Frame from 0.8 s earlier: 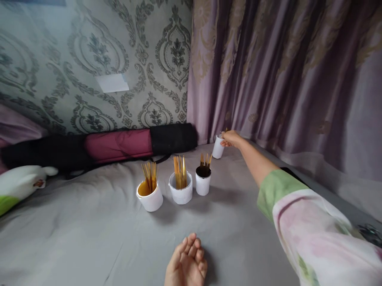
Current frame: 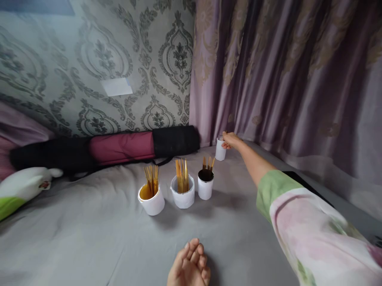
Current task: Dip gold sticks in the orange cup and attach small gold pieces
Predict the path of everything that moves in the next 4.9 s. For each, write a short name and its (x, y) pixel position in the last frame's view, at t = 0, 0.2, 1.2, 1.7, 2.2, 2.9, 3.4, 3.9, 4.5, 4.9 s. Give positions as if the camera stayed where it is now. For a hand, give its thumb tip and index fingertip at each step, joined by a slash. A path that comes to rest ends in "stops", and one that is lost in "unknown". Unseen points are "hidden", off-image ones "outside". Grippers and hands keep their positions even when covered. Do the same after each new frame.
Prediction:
black-lined white cup with gold sticks: (205, 184) (205, 184) (205, 184) (205, 184) (205, 184) (206, 185) (211, 177) (226, 163) (227, 158) (227, 157)
left hand: (192, 244)/(196, 242) (192, 244)/(197, 242) (194, 243)/(197, 241) (190, 247)/(192, 242) (187, 246)/(189, 241) (187, 245)/(191, 240) (187, 244)/(191, 240) (188, 242)/(191, 238) (185, 241)/(188, 236) (182, 240)/(184, 233)
right hand: (221, 132)/(221, 141) (222, 133)/(221, 140) (226, 142)/(223, 143) (226, 160)/(223, 162) (214, 173)/(210, 175) (210, 176)/(212, 182) (217, 167)/(218, 173) (230, 155)/(230, 159) (229, 151)/(229, 153) (228, 150)/(228, 152)

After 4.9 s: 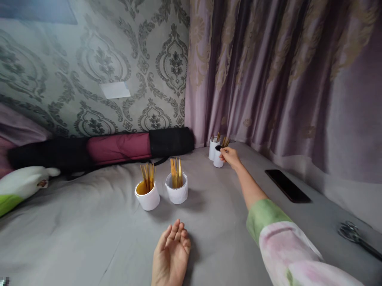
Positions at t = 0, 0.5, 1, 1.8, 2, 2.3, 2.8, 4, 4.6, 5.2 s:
wide white cup with gold strips: (177, 188) (177, 188) (177, 188) (177, 188) (177, 188) (177, 188) (177, 186) (186, 181) (195, 176) (204, 173)
left hand: (175, 229)/(177, 223) (166, 214)/(170, 203) (164, 209)/(167, 198) (163, 207)/(169, 198) (163, 207)/(169, 198) (164, 207)/(170, 197) (164, 209)/(170, 197) (164, 210)/(170, 200) stops
right hand: (219, 150)/(220, 152) (220, 150)/(220, 151) (222, 148)/(220, 148) (190, 171)/(186, 172) (186, 173)/(181, 174) (182, 178)/(179, 181) (182, 180)/(184, 185) (190, 173)/(190, 178) (197, 170)/(198, 174) (207, 166)/(208, 170)

